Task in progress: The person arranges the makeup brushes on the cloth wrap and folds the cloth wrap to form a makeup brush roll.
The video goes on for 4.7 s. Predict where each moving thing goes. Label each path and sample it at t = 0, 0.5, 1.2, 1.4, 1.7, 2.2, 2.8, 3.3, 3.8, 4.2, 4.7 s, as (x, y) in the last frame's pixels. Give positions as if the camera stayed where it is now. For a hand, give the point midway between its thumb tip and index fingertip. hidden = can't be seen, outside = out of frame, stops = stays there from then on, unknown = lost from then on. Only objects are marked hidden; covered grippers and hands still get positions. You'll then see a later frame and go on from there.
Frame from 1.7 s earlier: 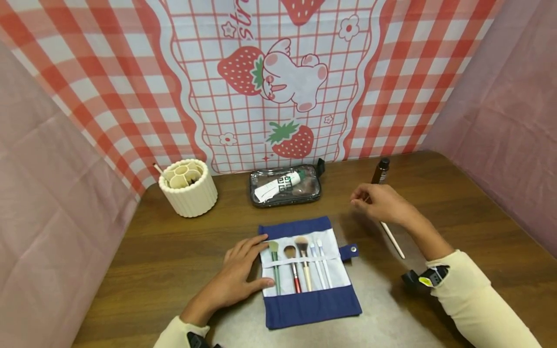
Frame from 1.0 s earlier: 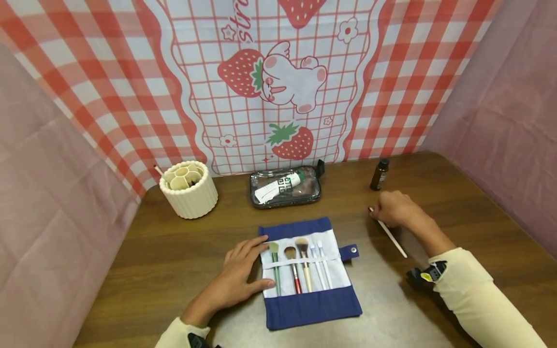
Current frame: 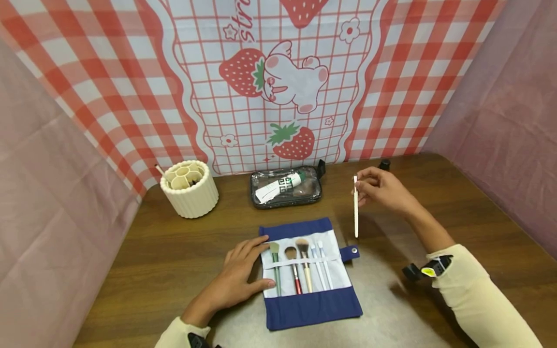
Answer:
blue and white cloth brush wrap: (307, 271) (307, 271) (307, 271) (307, 271) (307, 271) (308, 271) (308, 272) (305, 258) (304, 254) (304, 253) (300, 256)
thin white makeup brush: (356, 207) (336, 216) (334, 251) (335, 256) (336, 264) (304, 232) stops
right hand: (354, 183) (336, 195) (329, 225) (330, 235) (331, 244) (315, 258) (306, 323) (343, 285) (345, 282) (340, 271) (339, 282)

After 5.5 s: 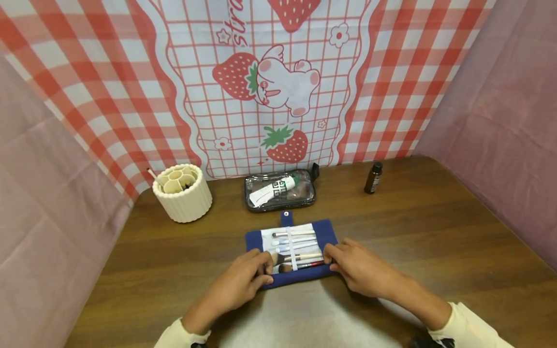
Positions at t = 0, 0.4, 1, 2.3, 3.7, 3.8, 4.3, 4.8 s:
left hand: (272, 275) (272, 285) (270, 278) (266, 262) (266, 251) stops
right hand: (328, 264) (325, 268) (326, 266) (323, 257) (319, 252) (319, 251) (320, 250) (310, 246)

